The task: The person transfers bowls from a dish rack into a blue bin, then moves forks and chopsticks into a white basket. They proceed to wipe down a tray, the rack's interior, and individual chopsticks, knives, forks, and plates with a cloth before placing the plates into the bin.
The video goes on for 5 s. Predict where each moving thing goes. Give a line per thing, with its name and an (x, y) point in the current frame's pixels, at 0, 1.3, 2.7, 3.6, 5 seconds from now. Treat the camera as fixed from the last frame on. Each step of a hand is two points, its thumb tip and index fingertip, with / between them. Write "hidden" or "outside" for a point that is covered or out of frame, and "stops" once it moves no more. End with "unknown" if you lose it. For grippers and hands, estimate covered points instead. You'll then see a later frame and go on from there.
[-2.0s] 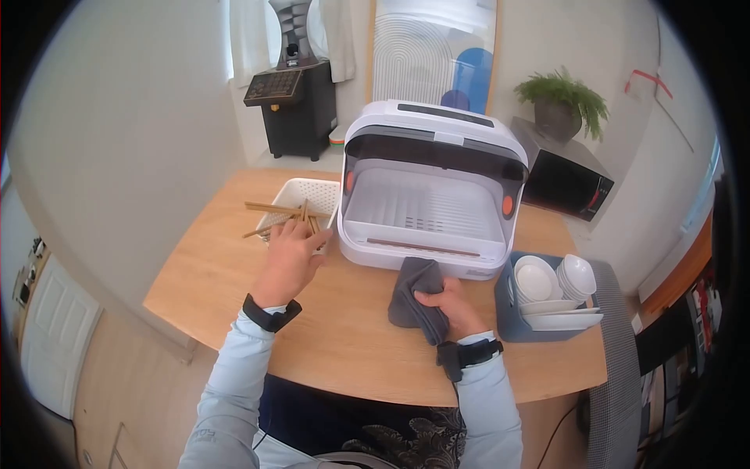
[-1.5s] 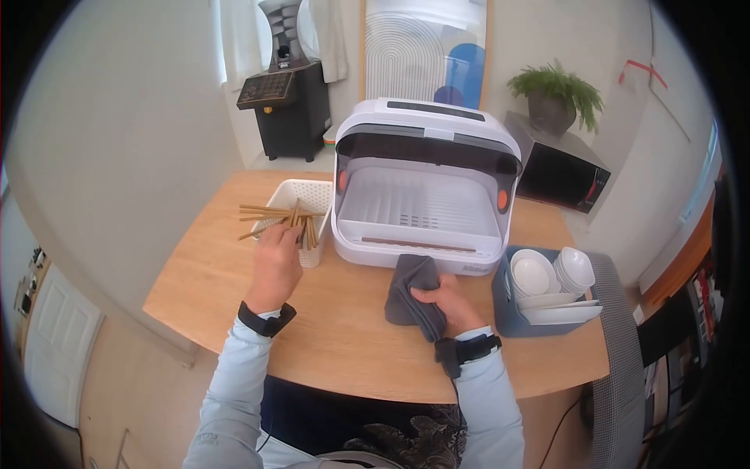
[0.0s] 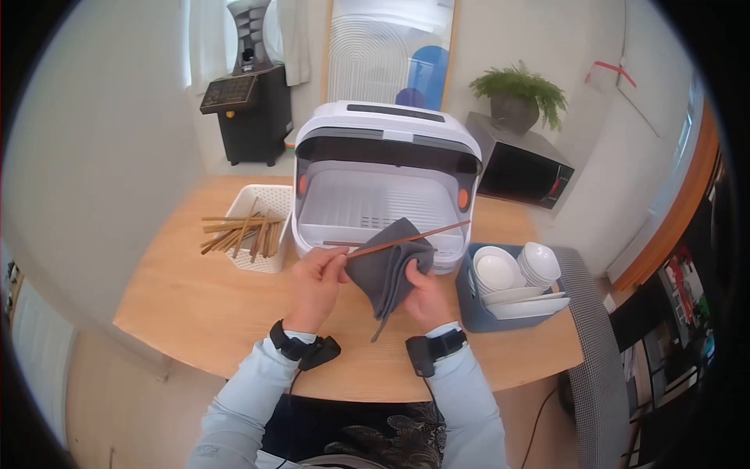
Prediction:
gray cloth: (388, 270) (391, 270) (382, 274) (423, 260) (422, 265)
dark brown wooden chopstick: (404, 240) (427, 254) (426, 251) (375, 256) (401, 263)
left hand: (339, 258)/(346, 252) (361, 284)/(365, 291) (362, 287)/(360, 286) (306, 247)/(310, 265) (340, 268)/(343, 275)
right hand: (410, 259)/(399, 248) (393, 269)/(390, 260) (383, 275)/(378, 267) (437, 251)/(434, 241) (438, 252)/(435, 245)

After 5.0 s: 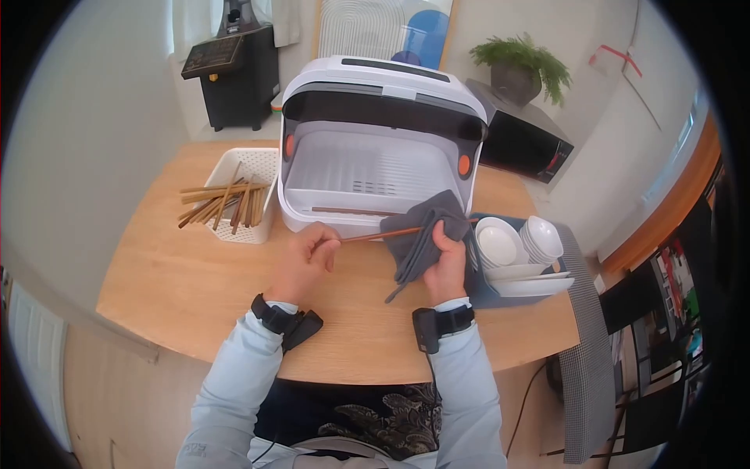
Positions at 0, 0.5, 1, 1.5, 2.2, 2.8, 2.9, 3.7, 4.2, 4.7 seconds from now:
gray cloth: (422, 234) (381, 245) (374, 255) (380, 253) (375, 258) (379, 253) (379, 249) (401, 237) (433, 226) (404, 234)
dark brown wooden chopstick: (401, 232) (430, 226) (372, 200) (379, 211) hidden hidden hidden hidden hidden hidden
dark brown wooden chopstick: hidden hidden hidden hidden hidden (255, 166) (338, 185) (430, 224) (385, 236) (399, 237)
left hand: (332, 238)/(335, 246) (359, 251)/(355, 273) (312, 209)/(308, 218) (332, 209)/(333, 199) (224, 223)/(237, 210) (206, 197)/(210, 187) (263, 201)/(270, 192) (362, 260)/(366, 267) (322, 247)/(323, 247) (338, 258)/(332, 255)
right hand: (440, 221)/(436, 213) (378, 248)/(377, 239) (366, 258)/(365, 247) (377, 249)/(376, 239) (380, 244)/(379, 236) (407, 231)/(388, 224) (414, 228)/(391, 221) (406, 232)/(403, 222) (455, 217)/(449, 207) (424, 224)/(417, 216)

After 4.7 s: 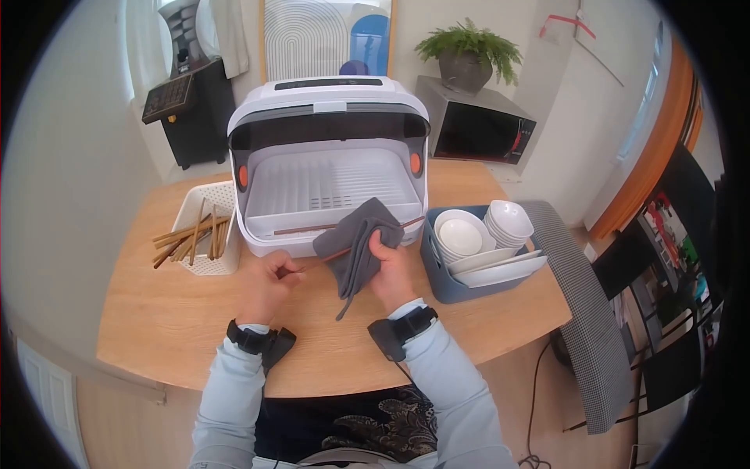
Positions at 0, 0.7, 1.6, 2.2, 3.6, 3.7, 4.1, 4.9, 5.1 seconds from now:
gray cloth: (357, 243) (345, 250) (320, 301) (326, 293) (374, 237) (374, 238) (358, 235) (347, 247) (372, 235)
dark brown wooden chopstick: (355, 246) (373, 232) (283, 225) (234, 227) (346, 250) (346, 250) (334, 257) (366, 234) (368, 238)
left hand: (300, 276)/(293, 275) (317, 280)/(318, 277) (282, 247)/(292, 247) (252, 237)/(264, 241) (309, 275)/(295, 278) (309, 273)/(293, 278) (310, 272)/(303, 276) (317, 274)/(319, 278) (317, 275)/(320, 282)
right hand: (375, 230)/(368, 223) (358, 241)/(349, 234) (317, 294)/(309, 287) (321, 280)/(316, 275) (390, 225)/(389, 213) (390, 225)/(387, 214) (381, 229)/(362, 218) (352, 245)/(350, 231) (386, 226)/(386, 211)

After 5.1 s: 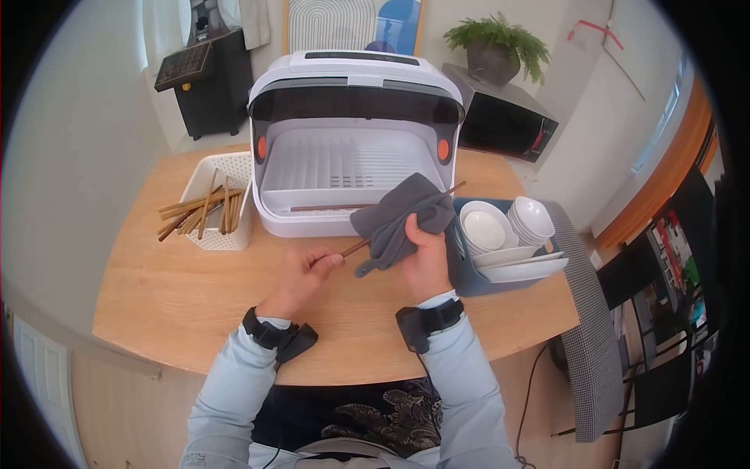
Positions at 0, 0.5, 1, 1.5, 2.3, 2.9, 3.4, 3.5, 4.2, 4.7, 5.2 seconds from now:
gray cloth: (400, 219) (361, 236) (420, 213) (362, 236) (399, 220) (411, 216) (363, 240) (360, 252) (338, 287) (350, 281) (362, 251)
dark brown wooden chopstick: (395, 223) (399, 209) (379, 234) (401, 207) (401, 220) (405, 221) (391, 202) (380, 186) (239, 201) (365, 201) hidden
left hand: (338, 258)/(340, 265) (335, 256)/(341, 263) (328, 252)/(334, 261) (336, 253)/(339, 260) (337, 254)/(342, 270) (340, 255)/(339, 278) (338, 254)/(340, 269) (325, 240)/(329, 251) (253, 204)/(268, 210) (339, 209)/(345, 204) (336, 212)/(334, 212)
right hand: (417, 212)/(416, 196) (360, 239)/(356, 224) (429, 207)/(426, 194) (365, 235)/(362, 223) (404, 216)/(398, 204) (424, 210)/(419, 199) (361, 244)/(353, 229) (357, 258)/(348, 241) (335, 296)/(327, 280) (342, 286)/(337, 275) (373, 233)/(356, 227)

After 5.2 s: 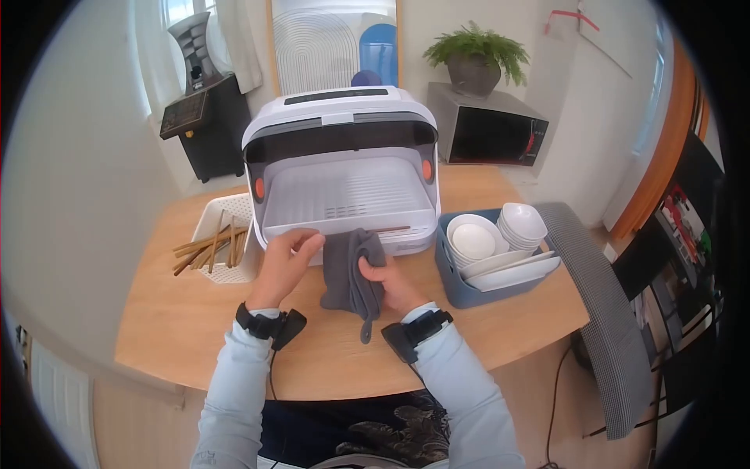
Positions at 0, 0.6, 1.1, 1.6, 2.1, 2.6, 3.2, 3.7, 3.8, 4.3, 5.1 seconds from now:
gray cloth: (352, 273) (339, 268) (340, 269) (350, 270) (347, 272) (348, 272) (346, 271) (341, 271) (352, 268) (355, 263) (381, 251)
dark brown wooden chopstick: hidden hidden hidden hidden hidden hidden (157, 272) (328, 245) (359, 241) (381, 235) (372, 249)
left hand: (323, 241)/(323, 241) (327, 274)/(320, 259) (315, 267)/(315, 255) (275, 263)/(270, 260) (185, 271)/(182, 265) (196, 270)/(195, 260) (136, 289)/(137, 285) (280, 274)/(286, 262) (312, 270)/(317, 259) (336, 275)/(342, 265) (318, 283)/(324, 276)
right hand: (359, 256)/(346, 253) (353, 257)/(342, 249) (353, 263)/(350, 251) (361, 256)/(358, 251) (359, 258)/(357, 253) (359, 257)/(358, 252) (358, 255)/(358, 251) (358, 263)/(357, 252) (365, 261)/(363, 250) (364, 254)/(358, 245) (396, 236)/(385, 226)

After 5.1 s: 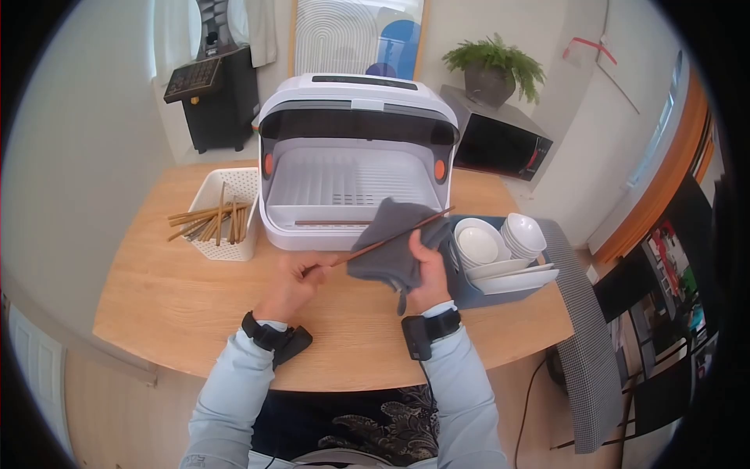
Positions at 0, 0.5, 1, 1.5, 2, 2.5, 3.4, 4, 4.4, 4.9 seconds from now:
gray cloth: (395, 244) (419, 239) (361, 265) (365, 263) (408, 241) (358, 269) (427, 239) (368, 272) (348, 309) (354, 289)
dark brown wooden chopstick: (386, 240) (375, 242) (395, 242) (400, 238) (385, 241) (406, 242) (388, 243) (387, 237) (342, 261) (314, 141)
left hand: (327, 269)/(333, 263) (308, 254)/(313, 259) (331, 265)/(328, 268) (332, 267)/(334, 274) (308, 248)/(311, 264) (332, 260)/(332, 283) (318, 255)/(321, 262) (336, 261)/(336, 265) (349, 260)/(353, 260) (314, 169)/(320, 171)
right hand: (414, 230)/(401, 219) (450, 222)/(426, 212) (369, 247)/(355, 242) (365, 253)/(352, 249) (419, 235)/(412, 221) (351, 266)/(338, 265) (429, 230)/(425, 215) (361, 269)/(357, 254) (342, 307)/(326, 288) (348, 289)/(342, 274)

